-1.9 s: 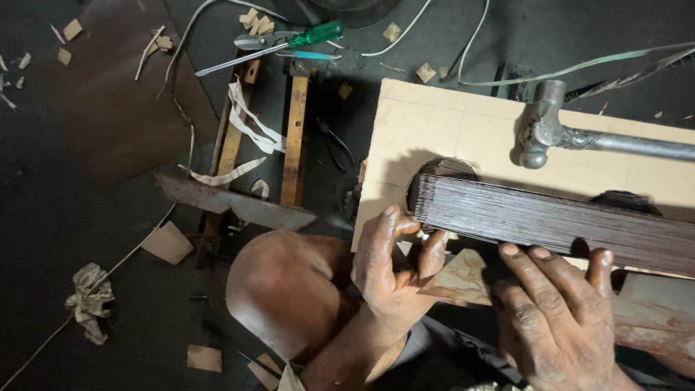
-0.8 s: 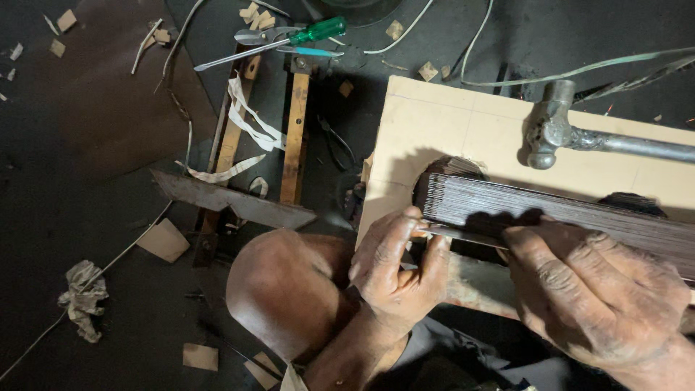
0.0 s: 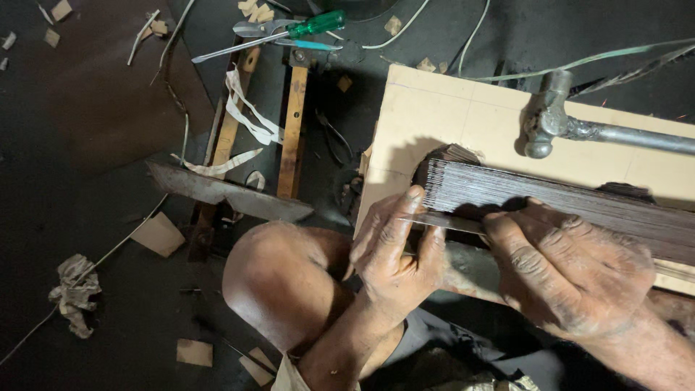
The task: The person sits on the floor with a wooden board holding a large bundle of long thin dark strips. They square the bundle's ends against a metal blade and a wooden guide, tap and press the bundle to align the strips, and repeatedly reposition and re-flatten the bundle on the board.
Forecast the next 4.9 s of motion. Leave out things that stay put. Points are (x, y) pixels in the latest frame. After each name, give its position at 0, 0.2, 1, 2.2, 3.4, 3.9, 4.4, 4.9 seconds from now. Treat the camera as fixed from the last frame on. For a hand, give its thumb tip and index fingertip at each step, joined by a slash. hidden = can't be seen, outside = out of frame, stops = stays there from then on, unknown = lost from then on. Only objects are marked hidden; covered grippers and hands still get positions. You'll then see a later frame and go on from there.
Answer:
notched thin steel lamination strip: (597, 248) (601, 249) (596, 256) (601, 264) (621, 250) (609, 252) hidden hidden
left hand: (432, 223)/(411, 186) (434, 222)/(400, 185) (387, 209)/(388, 194) (416, 231)/(385, 216) (466, 236)/(477, 222) (486, 235)/(483, 227) (488, 233)/(484, 248) (571, 321)/(587, 278)
right hand: (510, 239)/(498, 215) (498, 235)/(486, 211) (684, 286)/outside (666, 282)/outside outside outside outside (586, 318)/(615, 288)

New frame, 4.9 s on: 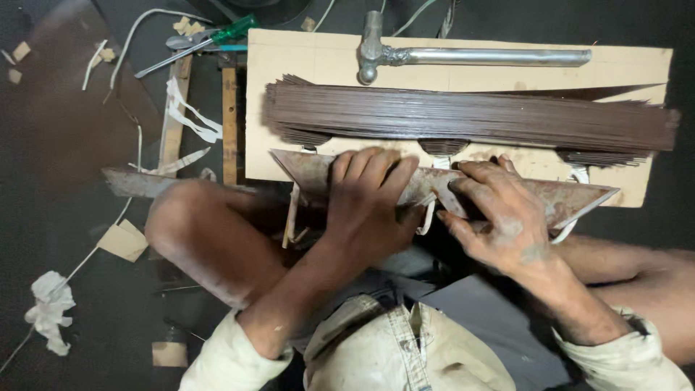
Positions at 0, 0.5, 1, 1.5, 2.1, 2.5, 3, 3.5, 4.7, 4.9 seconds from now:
rusty notched steel lamination strip: (440, 185) (448, 183) (462, 164) (500, 162) (500, 153) (494, 152) (504, 155) (510, 152) (446, 153) (447, 155)
left hand: (419, 210)/(414, 166) (418, 203)/(419, 153) (415, 163)/(416, 150) (515, 184)/(553, 155) (570, 168)/(616, 135) (584, 164)/(617, 135) (608, 173)/(636, 144) (606, 172)/(635, 145) (425, 142)/(421, 130) (425, 144)/(421, 133)
right hand: (448, 216)/(458, 181) (449, 211)/(459, 180) (597, 208)/(623, 172) (616, 195)/(653, 163) (592, 180)/(617, 171) (593, 180)/(623, 167) (597, 176)/(618, 170) (592, 176)/(609, 168) (556, 191)/(567, 180) (554, 194)/(566, 182)

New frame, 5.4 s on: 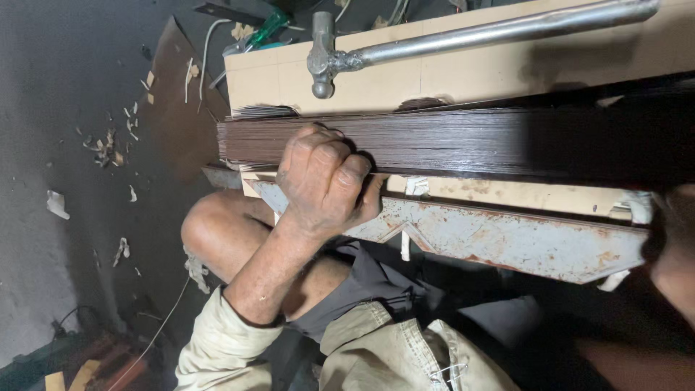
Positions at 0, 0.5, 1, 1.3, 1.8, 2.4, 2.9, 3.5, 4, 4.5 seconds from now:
grey notched steel lamination strip: (410, 217) (410, 217) (410, 217) (410, 217) (410, 217) (410, 217) (421, 212) (420, 210) (410, 210) (399, 254)
left hand: (382, 168)/(364, 158) (370, 169)/(360, 165) (355, 183)/(359, 178) (351, 183)/(354, 176) (335, 175)/(347, 170) (328, 179)/(346, 162) (379, 242)/(382, 183) (401, 254)/(396, 191) (390, 257)/(385, 190) (367, 279)/(356, 223)
right hand: (622, 214)/(640, 196) (627, 219)/(646, 199) (635, 227)/(655, 201) (629, 223)/(650, 195) (618, 220)/(635, 199) (612, 199)/(623, 190) (439, 240)/(447, 206) (444, 241)/(450, 183) (426, 239)/(435, 198) (406, 282)/(413, 246)

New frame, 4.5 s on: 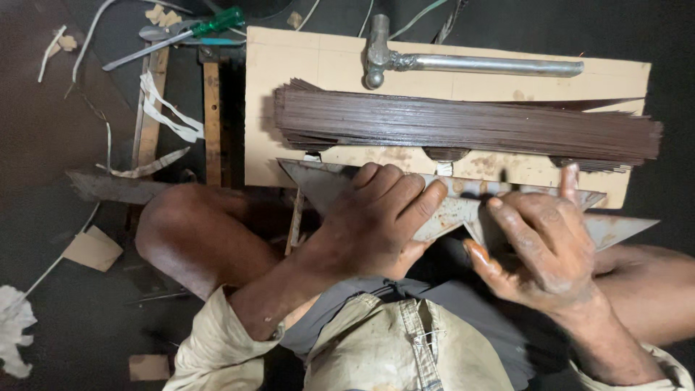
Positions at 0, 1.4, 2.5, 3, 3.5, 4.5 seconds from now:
grey notched steel lamination strip: (467, 214) (472, 211) (609, 237) (512, 227) (442, 190) (434, 170)
left hand: (422, 248)/(444, 186) (318, 175)/(272, 124) (435, 272)/(439, 241) (470, 266)/(433, 182) (352, 186)/(347, 161) (315, 154)/(257, 117)
right hand: (470, 238)/(494, 200) (487, 232)/(522, 208) outside (556, 268)/(550, 223) (422, 232)/(410, 155) (384, 193)/(379, 178)

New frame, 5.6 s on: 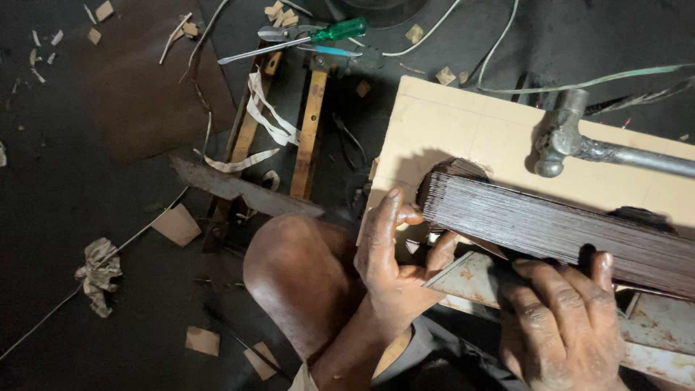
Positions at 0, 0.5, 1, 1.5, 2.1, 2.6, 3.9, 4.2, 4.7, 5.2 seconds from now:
grey notched steel lamination strip: (614, 306) (607, 290) (588, 275) (593, 276) (599, 277) (598, 274) (601, 285) (595, 280) (613, 287) (605, 283)
left hand: (453, 230)/(393, 189) (436, 231)/(390, 203) (441, 236)/(412, 216) (438, 237)/(424, 236) (440, 234)/(421, 229) (441, 233)/(415, 257) (407, 239)/(389, 196) (391, 222)/(386, 202) (396, 216)/(383, 200) (412, 224)/(388, 210)
right hand: (513, 296)/(514, 279) (518, 284)/(520, 256) (520, 268)/(529, 238) (514, 262)/(517, 233) (515, 263)/(518, 230) (519, 263)/(521, 231) (514, 274)/(512, 236) (655, 301)/(685, 300) outside (657, 296)/outside

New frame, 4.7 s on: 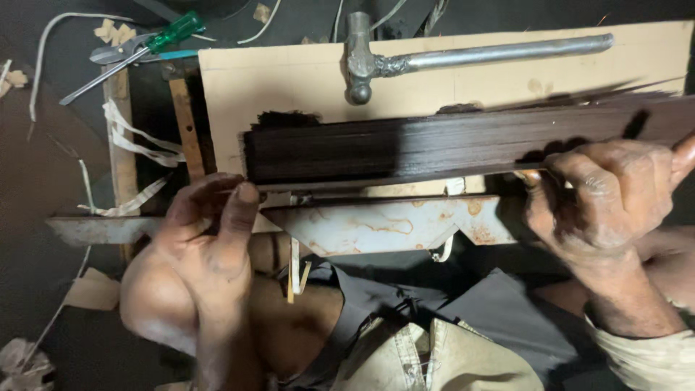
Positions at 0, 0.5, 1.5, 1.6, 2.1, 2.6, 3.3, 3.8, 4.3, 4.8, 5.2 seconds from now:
grey notched steel lamination strip: (451, 180) (448, 180) (440, 184) (443, 182) (462, 175) (465, 175) hidden hidden hidden hidden hidden
grey notched steel strip with rust rings: (454, 217) (454, 217) (454, 217) (454, 217) (454, 217) (454, 217) (454, 217) (458, 211) (491, 237) (507, 193) (522, 186)
left hand: (246, 190)/(233, 180) (268, 193)/(242, 187) (277, 199)/(241, 189) (275, 200)/(225, 189) (316, 194)/(317, 189) (348, 184)/(337, 184) (411, 229)/(404, 213) (425, 234)/(431, 191) (442, 258)/(450, 219) (442, 196)/(478, 177) (541, 195)/(593, 157)
right hand: (538, 172)/(559, 162) (506, 176)/(545, 162) (514, 182)/(556, 171) (514, 182)/(557, 158) (563, 187)/(568, 169) (572, 184)/(569, 173) (479, 253)/(497, 211) (466, 238)/(481, 205) (508, 249)/(515, 231) (657, 218)/(665, 211) (639, 189)/(662, 178)

